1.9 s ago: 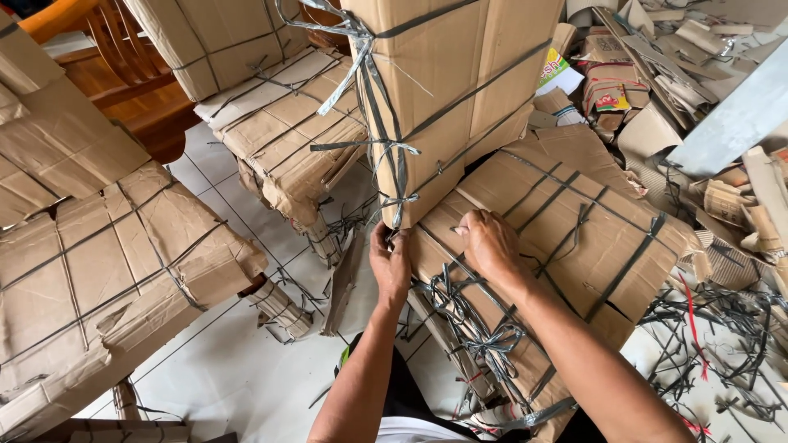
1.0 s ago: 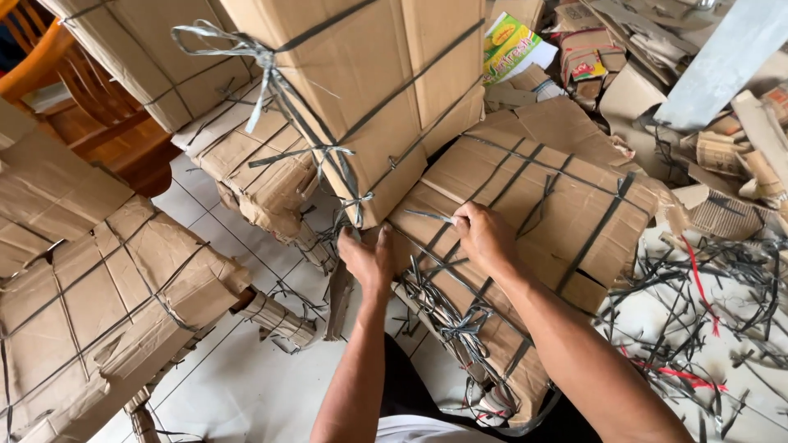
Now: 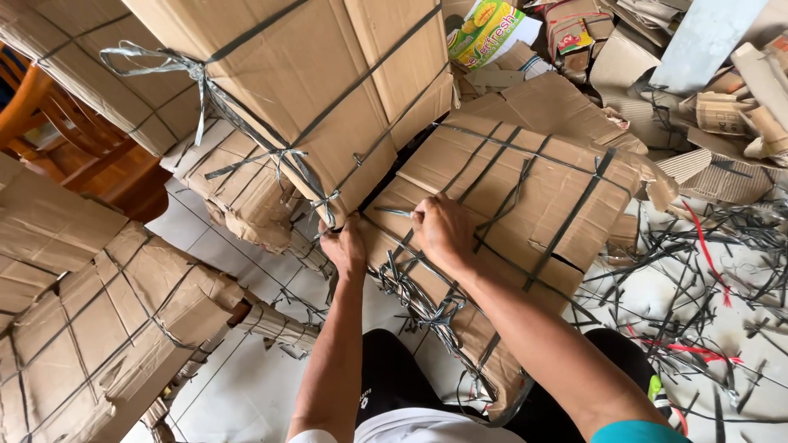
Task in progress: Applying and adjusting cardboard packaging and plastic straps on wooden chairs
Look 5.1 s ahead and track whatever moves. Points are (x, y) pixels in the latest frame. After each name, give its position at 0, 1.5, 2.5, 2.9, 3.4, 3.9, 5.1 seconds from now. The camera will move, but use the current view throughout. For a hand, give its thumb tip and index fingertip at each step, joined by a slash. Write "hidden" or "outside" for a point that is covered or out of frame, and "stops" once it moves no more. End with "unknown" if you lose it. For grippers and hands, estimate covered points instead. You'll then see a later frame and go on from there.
dark grey plastic strap: (396, 212) (391, 223) (406, 219) (392, 215) (403, 220) (411, 235) (388, 245)
left hand: (360, 218)/(343, 216) (380, 240)/(382, 221) (396, 231)/(391, 206) (389, 237)/(379, 204) (394, 239)/(378, 208) (403, 235)/(401, 217) (373, 271)/(357, 267)
right hand: (418, 218)/(421, 217) (409, 181)/(409, 176) (414, 220)/(414, 216) (389, 215)/(390, 211) (413, 223)/(414, 220) (418, 202)/(411, 185) (427, 237)/(422, 232)

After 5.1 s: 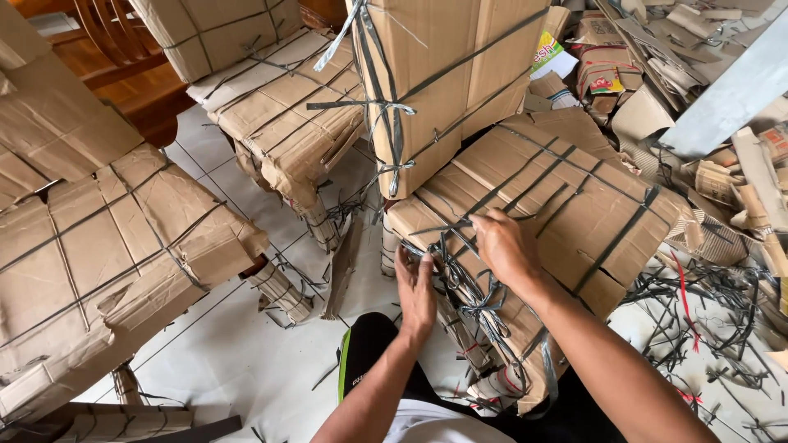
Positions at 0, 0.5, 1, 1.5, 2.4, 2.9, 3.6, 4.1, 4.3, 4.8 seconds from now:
dark grey plastic strap: (438, 229) (465, 236) (479, 240) (471, 240) (466, 210) (466, 136) outside hidden hidden hidden
left hand: (429, 250)/(398, 244) (490, 281)/(463, 289) (520, 321)/(528, 315) (408, 201)/(423, 203) (289, 148)/(305, 150) (328, 48)/(346, 77) outside unknown
right hand: (478, 229)/(471, 224) (486, 221)/(482, 228) (497, 230)/(486, 229) (497, 237)/(488, 229) (560, 224)/(554, 220) (617, 149)/(609, 163) outside unknown

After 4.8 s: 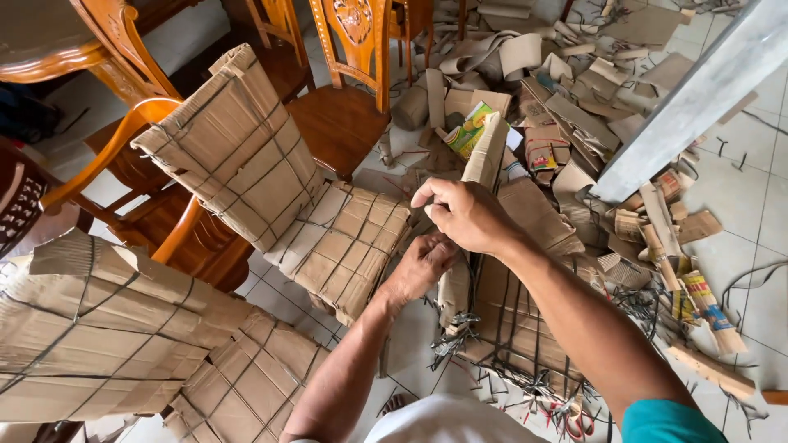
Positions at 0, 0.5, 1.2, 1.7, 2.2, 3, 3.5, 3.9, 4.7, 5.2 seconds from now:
dark grey plastic strap: (441, 230) (458, 215) (451, 216) (453, 219) (449, 220) (447, 247) (443, 240) (442, 239) (441, 260) (452, 266)
left hand: (455, 243)/(452, 265) (449, 220)/(464, 241) (452, 232)/(474, 247) (460, 234)/(461, 257) (450, 233)/(434, 213) (447, 277)/(452, 230) (441, 226)/(443, 241) (435, 223)/(440, 239) (444, 266)/(446, 283) (411, 259)/(414, 287)
right hand: (433, 210)/(419, 206) (478, 221)/(477, 217) (507, 225)/(500, 205) (473, 242)/(474, 240) (453, 250)/(451, 230) (451, 250)/(444, 257) (452, 255)/(454, 242) (450, 258)/(446, 254) (446, 247)/(444, 256) (508, 277)/(512, 288)

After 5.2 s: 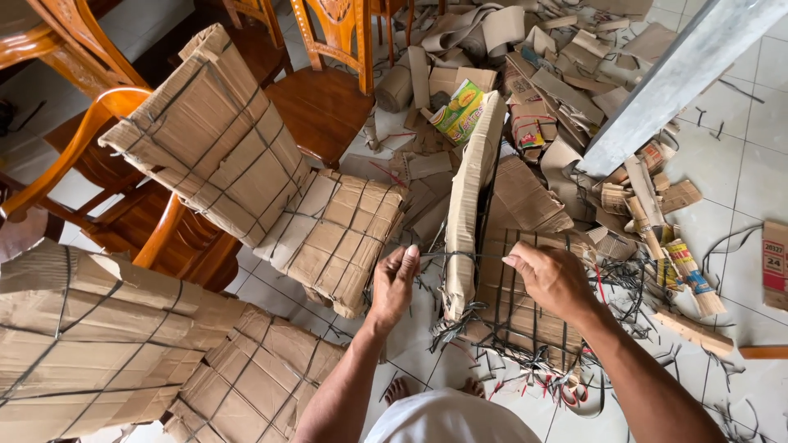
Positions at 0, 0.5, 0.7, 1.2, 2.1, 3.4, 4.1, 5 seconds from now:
dark grey plastic strap: (456, 253) (458, 251) (459, 248) (458, 246) (457, 250) (453, 228) (468, 215) (450, 229)
left hand: (413, 248)/(417, 277) (424, 195)/(430, 224) (425, 194)/(425, 229) (418, 194)/(418, 228) (395, 201)/(395, 233) (442, 233)/(455, 246) (456, 235)/(458, 238) (453, 232)/(460, 238)
right hand: (513, 261)/(517, 272) (496, 204)/(490, 231) (503, 201)/(501, 227) (514, 199)/(508, 224) (536, 210)/(529, 236) (478, 173)/(477, 187) (466, 178)/(479, 190) (462, 245)/(457, 230)

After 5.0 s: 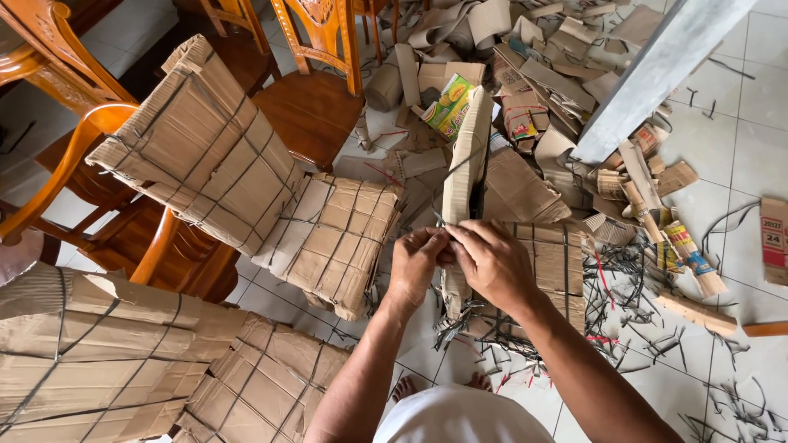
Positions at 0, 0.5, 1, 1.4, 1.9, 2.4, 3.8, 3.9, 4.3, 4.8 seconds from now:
dark grey plastic strap: (443, 229) (448, 242) (447, 243) (448, 245) (452, 246) (452, 241) (450, 246) (449, 247) (448, 245) (489, 249)
left hand: (447, 232)/(454, 237) (441, 247)/(428, 227) (453, 248)/(447, 247) (430, 253)/(426, 258) (424, 241)/(425, 252) (413, 214)/(422, 234) (422, 252)/(431, 237) (406, 257)/(425, 247) (395, 265)/(403, 266) (506, 285)/(488, 230)
right hand: (457, 244)/(451, 229) (459, 244)/(458, 243) (455, 237)/(450, 240) (489, 241)/(492, 243) (500, 237)/(497, 251) (516, 211)/(505, 233) (404, 291)/(398, 274) (383, 289)/(386, 271) (383, 342)/(374, 339) (441, 372)/(429, 370)

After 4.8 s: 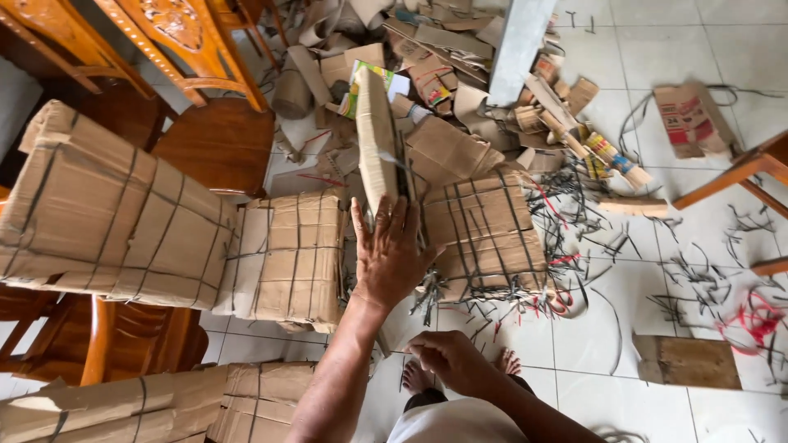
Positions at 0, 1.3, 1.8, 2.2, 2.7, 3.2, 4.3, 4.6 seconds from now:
left hand: (447, 246)/(414, 201) (508, 348)/(504, 353) (498, 338)/(494, 338) (601, 347)/(594, 344) (598, 362)/(594, 364) (593, 363)/(588, 364) (649, 276)/(652, 280) (652, 297)/(649, 301)

